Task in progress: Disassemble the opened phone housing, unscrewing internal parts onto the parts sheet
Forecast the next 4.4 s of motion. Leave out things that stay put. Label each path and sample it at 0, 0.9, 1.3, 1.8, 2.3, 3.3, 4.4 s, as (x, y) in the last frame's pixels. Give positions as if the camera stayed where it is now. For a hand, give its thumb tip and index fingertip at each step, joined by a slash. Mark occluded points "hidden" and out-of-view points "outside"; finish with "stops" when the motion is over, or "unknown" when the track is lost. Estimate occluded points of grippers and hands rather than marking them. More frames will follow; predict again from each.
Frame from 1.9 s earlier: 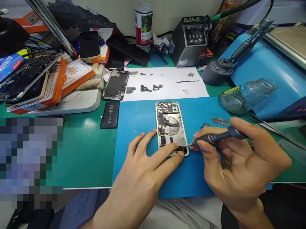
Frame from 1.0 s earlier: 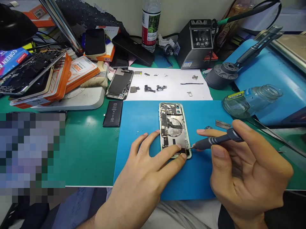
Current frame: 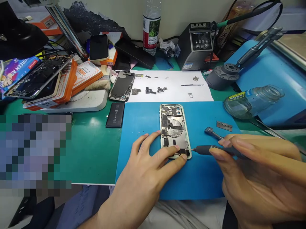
gray precision screwdriver: (218, 151) (218, 130) (162, 127) (217, 136) (202, 144) (202, 144) (213, 141)
left hand: (158, 160)/(188, 155) (170, 165)/(191, 154) (178, 170)/(180, 160) (179, 169)/(188, 153) (179, 166)/(185, 155) (176, 165)/(184, 156) (177, 167)/(186, 155)
right hand: (207, 147)/(230, 140) (197, 137)/(250, 91) (161, 130)/(159, 117) (225, 130)/(228, 106) (212, 137)/(210, 119) (207, 138)/(210, 118) (218, 136)/(226, 114)

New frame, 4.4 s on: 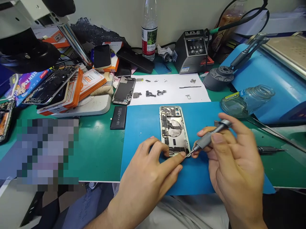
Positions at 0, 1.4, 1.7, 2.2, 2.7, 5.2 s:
gray precision screwdriver: (208, 138) (197, 136) (206, 138) (204, 139) (209, 146) (189, 144)
right hand: (212, 133)/(219, 113) (186, 139)/(202, 114) (199, 137)/(225, 109) (198, 138)/(218, 111) (189, 142)/(223, 120) (184, 142)/(188, 128)

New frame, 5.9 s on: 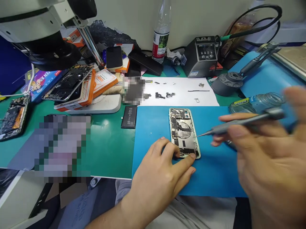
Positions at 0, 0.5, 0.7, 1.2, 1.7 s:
gray precision screwdriver: (239, 123) (188, 127) (224, 137) (214, 148) (214, 148)
right hand: (223, 127)/(274, 90) (190, 127)/(197, 114) (228, 128)/(233, 113) (218, 140)/(215, 126) (217, 140)/(216, 125)

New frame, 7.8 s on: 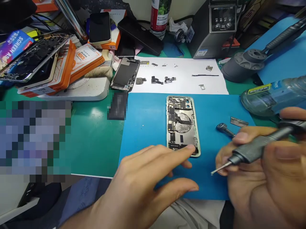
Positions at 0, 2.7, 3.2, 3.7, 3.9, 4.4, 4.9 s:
gray precision screwdriver: (258, 147) hidden hidden (228, 160) (226, 162) hidden hidden
left hand: (193, 182)/(198, 156) (164, 156)/(168, 161) (166, 157)/(169, 162) (131, 130)/(135, 127) (138, 128)/(143, 127) (173, 137)/(169, 145) (180, 146)/(167, 140)

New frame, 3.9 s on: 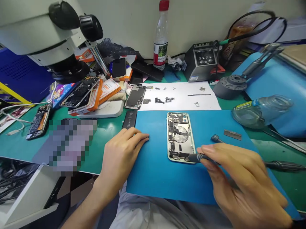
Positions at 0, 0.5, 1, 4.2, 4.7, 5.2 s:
gray precision screwdriver: (202, 158) (241, 165) (225, 160) hidden hidden (219, 166)
left hand: (144, 138)/(149, 137) (167, 142)/(167, 149) (164, 142)/(162, 143) (161, 152)/(163, 160) stops
right hand: (202, 158)/(213, 147) (214, 159)/(261, 143) (204, 159)/(264, 138) unknown

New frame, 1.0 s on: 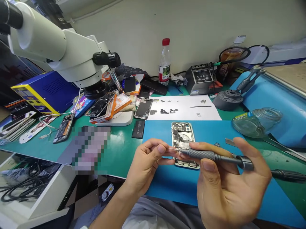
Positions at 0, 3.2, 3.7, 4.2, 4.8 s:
gray precision screwdriver: (213, 156) hidden hidden (215, 168) (216, 165)
left hand: (167, 143)/(166, 146) (166, 156)/(168, 164) stops

